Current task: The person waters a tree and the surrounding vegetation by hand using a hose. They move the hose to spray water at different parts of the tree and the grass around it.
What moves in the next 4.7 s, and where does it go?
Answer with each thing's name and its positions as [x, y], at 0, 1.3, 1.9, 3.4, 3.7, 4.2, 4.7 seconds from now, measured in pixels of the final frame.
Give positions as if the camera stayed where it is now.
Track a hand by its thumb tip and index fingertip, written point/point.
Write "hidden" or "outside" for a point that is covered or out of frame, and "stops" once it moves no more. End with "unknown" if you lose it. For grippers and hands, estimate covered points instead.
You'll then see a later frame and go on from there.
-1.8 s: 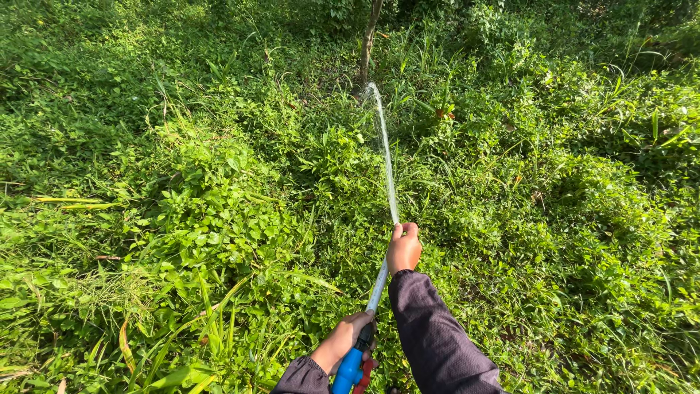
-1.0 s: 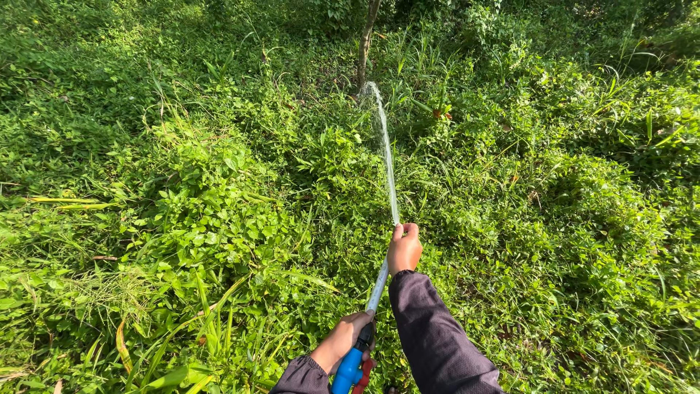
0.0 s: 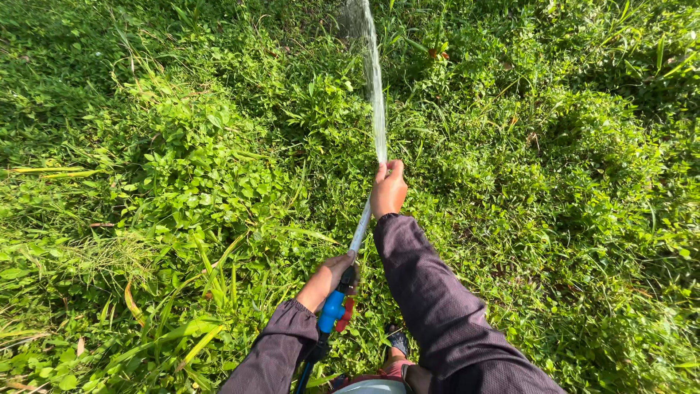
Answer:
translucent water hose with blue and red valve: [352, 253] [332, 251] [313, 246] [374, 182] [340, 184] [227, 199] [95, 239]
left hand: [352, 252]/[356, 270] [335, 254]/[332, 273] [316, 250]/[313, 270] [380, 181]/[379, 199] [347, 181]/[349, 198] [232, 198]/[239, 215] [101, 237]/[122, 250]
right hand: [384, 164]/[387, 168] [357, 179]/[364, 178] [337, 172]/[343, 172] [385, 112]/[388, 114] [340, 109]/[344, 110] [211, 97]/[217, 98] [39, 121]/[54, 119]

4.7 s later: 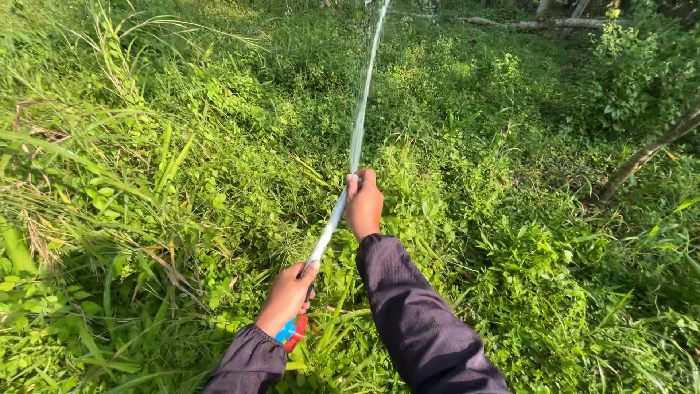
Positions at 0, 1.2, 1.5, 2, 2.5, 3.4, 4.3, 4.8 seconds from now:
translucent water hose with blue and red valve: [313, 260] [340, 193] [336, 183] [291, 189] [285, 190] [278, 198] [289, 175] [312, 139]
left hand: [317, 263]/[316, 278] [343, 189]/[337, 207] [338, 178]/[335, 195] [292, 186]/[290, 203] [280, 190]/[279, 208] [274, 198]/[274, 215] [284, 174]/[286, 191] [307, 127]/[311, 147]
right hand: [350, 174]/[357, 176] [375, 137]/[380, 138] [372, 124]/[377, 127] [326, 124]/[331, 128] [314, 128]/[321, 132] [306, 135]/[312, 139] [316, 108]/[324, 113] [338, 56]/[346, 62]

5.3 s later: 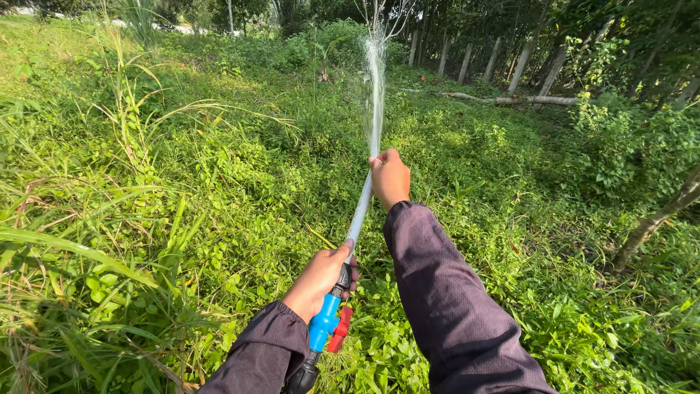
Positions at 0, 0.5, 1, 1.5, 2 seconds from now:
translucent water hose with blue and red valve: [349, 250] [351, 263] [357, 282] [376, 269] [412, 210]
left hand: [348, 243]/[354, 264] [350, 260]/[356, 280] [357, 277]/[360, 301] [379, 263]/[382, 282] [420, 202]/[420, 218]
right hand: [372, 158]/[379, 163] [376, 176]/[383, 181] [378, 201]/[385, 205] [394, 201]/[400, 204] [425, 159]/[428, 162]

